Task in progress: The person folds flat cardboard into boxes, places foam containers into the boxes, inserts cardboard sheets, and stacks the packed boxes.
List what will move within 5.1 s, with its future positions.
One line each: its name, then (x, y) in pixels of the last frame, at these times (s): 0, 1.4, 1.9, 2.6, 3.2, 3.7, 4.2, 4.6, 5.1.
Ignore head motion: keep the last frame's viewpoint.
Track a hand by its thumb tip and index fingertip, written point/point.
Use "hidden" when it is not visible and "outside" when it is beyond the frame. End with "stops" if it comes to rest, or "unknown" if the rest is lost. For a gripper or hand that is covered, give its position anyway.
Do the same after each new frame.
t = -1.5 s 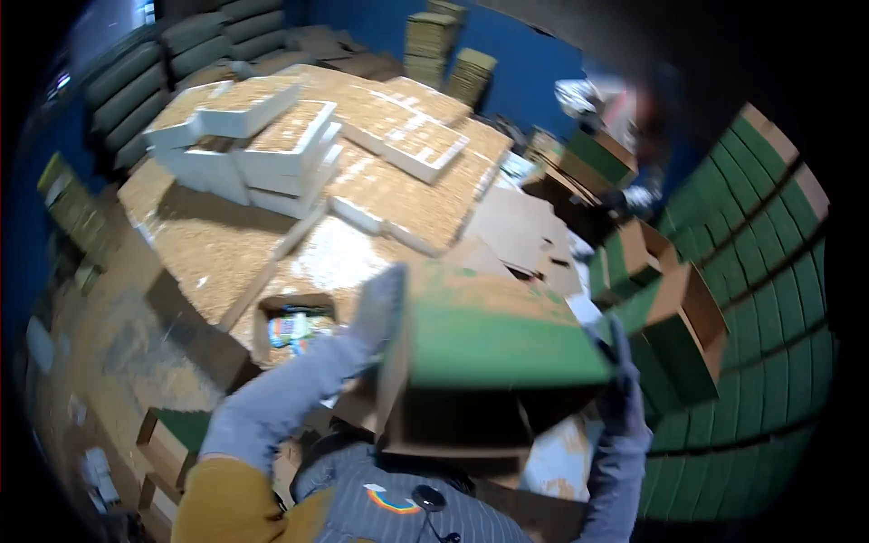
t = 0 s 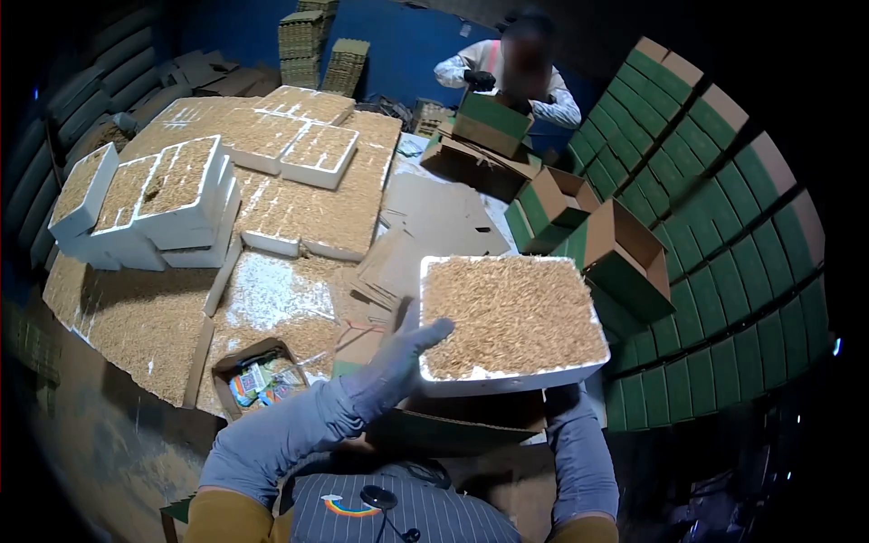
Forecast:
green and brown cardboard box: (459, 418) (459, 418) (459, 418) (459, 418) (432, 403) (665, 373) (640, 258) (639, 251) (639, 251)
green and brown cardboard box: (360, 342) (360, 342) (360, 342) (360, 342) (360, 342) (360, 342) (360, 342) (360, 342) (483, 383)
foam container filled with husks: (509, 322) (430, 402) (430, 402) hidden hidden hidden hidden hidden hidden
cardboard sheet: hidden (452, 254) (577, 288) (446, 397) (436, 396) hidden hidden hidden hidden
small colorful plastic packet: hidden (266, 378) (237, 368) hidden hidden hidden hidden hidden hidden
left hand: (444, 322)/(432, 302) (275, 394)/(259, 380) (240, 370)/(227, 375) (405, 415)/(406, 401) (406, 389)/(382, 369) (567, 265)/(555, 244) (592, 239)/(578, 240) (515, 304)/(510, 276) (448, 457)/(463, 408)
right hand: (528, 348)/(516, 352) (513, 269)/(514, 268) (611, 352)/(610, 342) (483, 450)/(472, 447) (476, 404)/(476, 392) (678, 428)/(664, 414) (679, 283)/(665, 280) (619, 357)/(607, 355) (563, 379)/(561, 366)

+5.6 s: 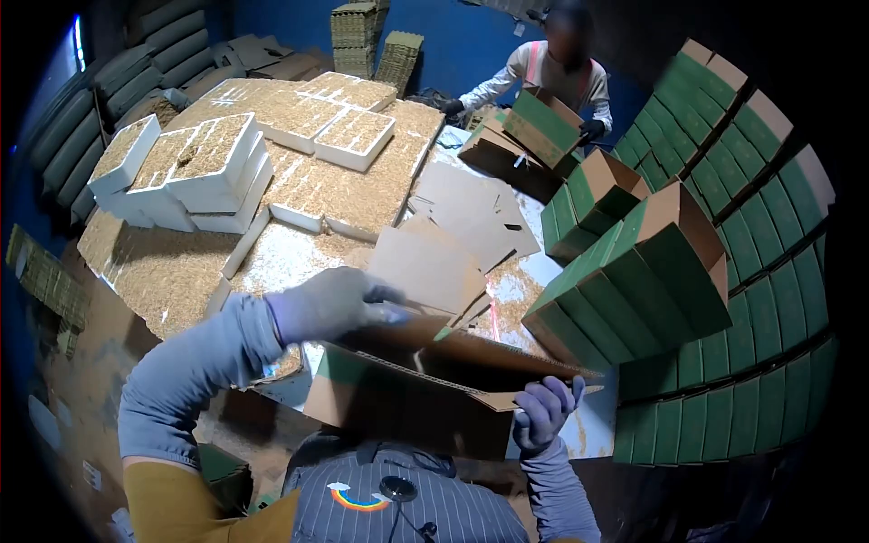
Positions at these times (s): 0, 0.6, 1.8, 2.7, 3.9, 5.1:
green and brown cardboard box: (441, 387) (426, 375) (419, 383) (411, 391) stops
foam container filled with husks: (215, 156) (215, 156) (212, 151) (480, 318) (411, 393) (411, 393)
small colorful plastic packet: hidden hidden hidden hidden (259, 344) (294, 294)
left hand: (399, 318)/(395, 297) (417, 312)/(444, 277) (208, 165)/(184, 198) (401, 318)/(380, 281) (261, 346)/(249, 336) (275, 308)/(281, 297)
right hand: (523, 405)/(522, 393) (519, 439)/(494, 409) (525, 350)/(507, 363) (508, 319)/(492, 323) (471, 266)/(478, 241) (520, 246)/(520, 239)

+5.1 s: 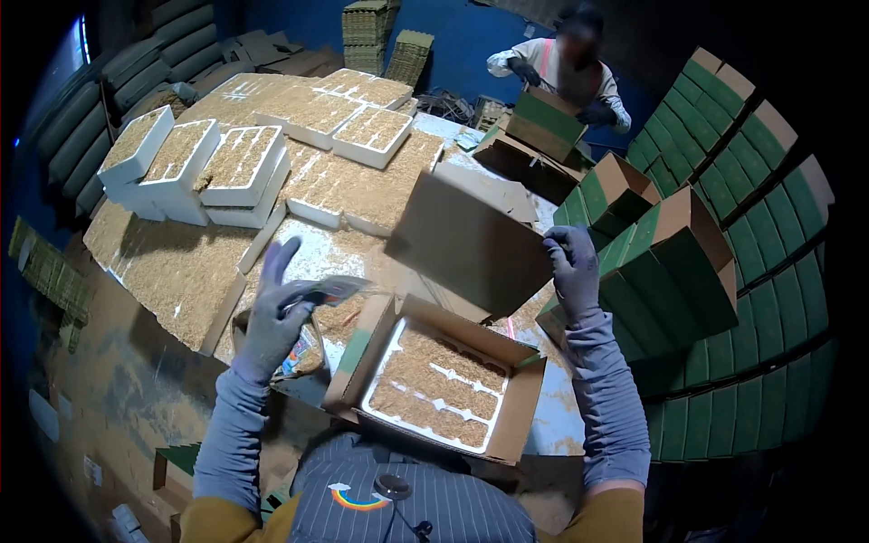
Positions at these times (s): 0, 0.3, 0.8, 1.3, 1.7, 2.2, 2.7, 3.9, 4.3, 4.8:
green and brown cardboard box: (437, 384) (437, 384) (437, 384) (437, 384) (456, 373) (434, 383) (756, 418) (709, 232) stops
green and brown cardboard box: (353, 353) (353, 353) (353, 353) (353, 353) (353, 353) (353, 353) (353, 353) (471, 385) (458, 380) (491, 383)
cardboard sheet: (468, 248) (487, 244) (620, 260) (446, 392) (452, 380) (431, 387) hidden hidden hidden hidden
small colorful plastic packet: (330, 289) (427, 233) (411, 303) hidden hidden hidden hidden hidden hidden hidden
left hand: (310, 303)/(317, 291) (402, 249)/(409, 240) (384, 306)/(390, 295) (411, 386)/(413, 381) (377, 339)/(383, 312) (388, 378)/(382, 353) (656, 223)/(639, 224) (498, 433)/(500, 379) (449, 373)/(444, 351) (460, 363)/(490, 315)
right hand: (550, 245)/(550, 239) (576, 258)/(575, 254) (659, 339)/(660, 332) (462, 449)/(459, 445) (541, 399)/(540, 385) (488, 407)/(500, 387) (728, 479)/(726, 457) (555, 407)/(566, 389) (568, 375)/(578, 342) (516, 411)/(521, 407)

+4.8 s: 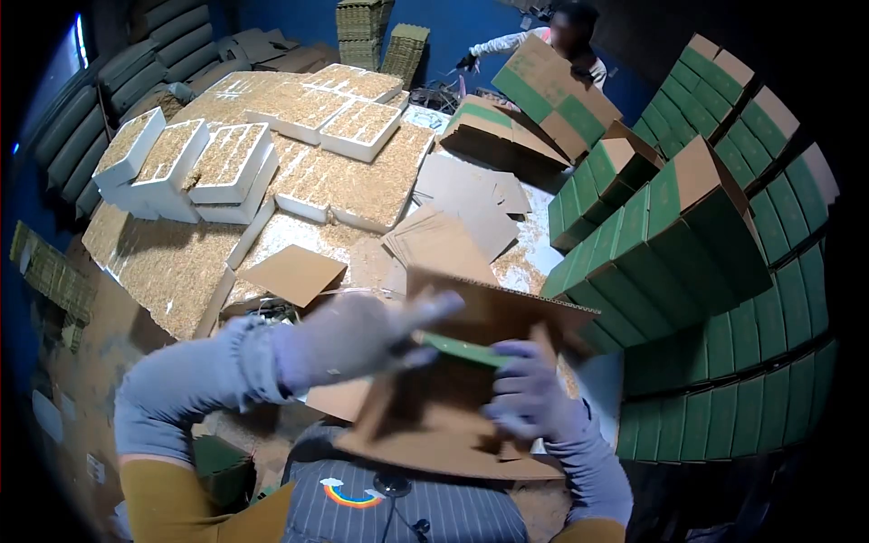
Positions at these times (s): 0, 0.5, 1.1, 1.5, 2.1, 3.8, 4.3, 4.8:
green and brown cardboard box: (459, 380) (453, 338) (456, 333) (457, 298) (457, 273) (453, 333) (453, 333) (445, 359)
foam container filled with husks: (369, 198) (369, 198) (369, 198) (372, 195) (373, 196) (476, 237) (445, 338) (396, 346)
left hand: (420, 359)/(452, 308) (437, 303)/(453, 260) (406, 300)/(396, 299) (370, 208)/(371, 222) (371, 207)/(373, 217) (407, 222)/(414, 216) (396, 326)/(383, 295) (376, 353)/(378, 323)
right hand: (486, 410)/(493, 406) (527, 416)/(531, 367) (559, 331)/(542, 332) (562, 344)/(548, 345) (560, 328)/(544, 332) (532, 295)/(522, 301) (519, 313)/(508, 308) (354, 279)/(347, 254)

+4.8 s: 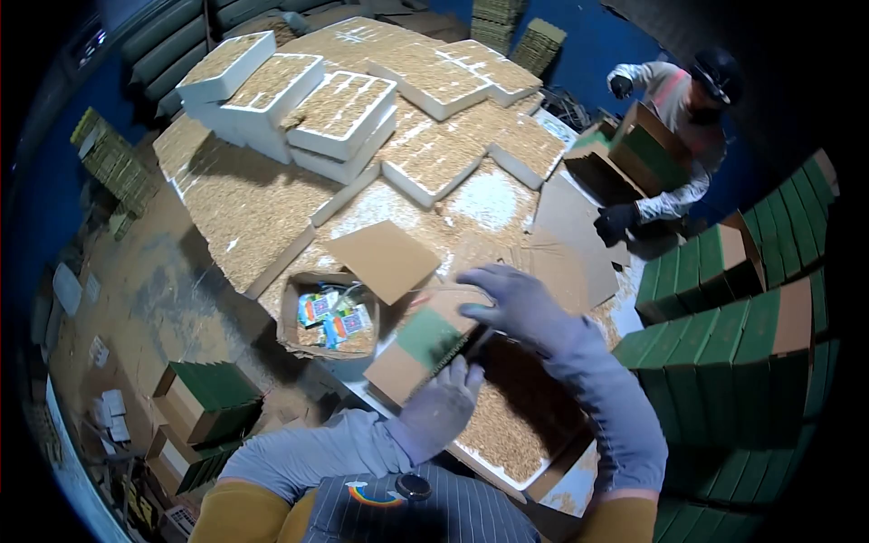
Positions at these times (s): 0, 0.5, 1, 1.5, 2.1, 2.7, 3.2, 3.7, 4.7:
green and brown cardboard box: (516, 407) (510, 402) (510, 402) (479, 411) (518, 398) (509, 394) (620, 482) hidden (816, 342)
green and brown cardboard box: (424, 342) (424, 342) (424, 342) (424, 342) (424, 342) (424, 342) (424, 342) (424, 342) (478, 372)
cardboard sheet: (383, 259) (383, 228) (635, 353) (579, 401) (513, 402) (499, 393) hidden hidden hidden
small colorful plastic packet: hidden (333, 304) (352, 291) hidden hidden hidden hidden hidden hidden
left hand: (460, 390)/(472, 361) (341, 333)/(332, 320) (340, 318)/(349, 299) (479, 363)/(502, 342) (488, 409)/(495, 399) (485, 385)/(463, 342) (635, 382)/(630, 346) (768, 353)/(773, 352) (418, 390)/(419, 344)
right hand: (471, 315)/(469, 280) (423, 248)/(419, 241) (640, 447)/(652, 421) (611, 484)/(621, 461) (517, 440)/(531, 431) (535, 420)/(538, 410) (591, 532)/(594, 515) unknown

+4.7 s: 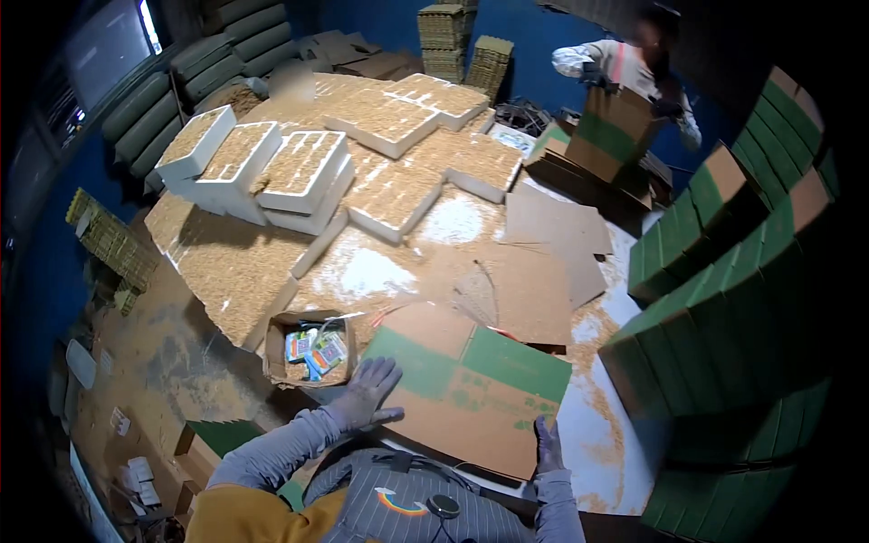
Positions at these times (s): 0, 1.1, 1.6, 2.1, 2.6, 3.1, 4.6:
green and brown cardboard box: (462, 387) (399, 364) (416, 389) (424, 383) (426, 388) (431, 380) (433, 378)
foam container filled with husks: (299, 168) (299, 168) (299, 168) (299, 168) (299, 168) (301, 157) (392, 368)
left hand: (404, 412)/(399, 368) (372, 316)/(382, 314) (423, 374)/(462, 382) (363, 427)/(407, 385) (328, 235)/(315, 226) (295, 161)/(277, 199) (352, 344)/(354, 310)
right hand: (541, 418)/(538, 408) (497, 413)/(505, 392) (431, 438)/(429, 425) (507, 399)/(526, 373) (530, 377)/(523, 375) (530, 378)/(528, 375) (533, 315)/(549, 310)

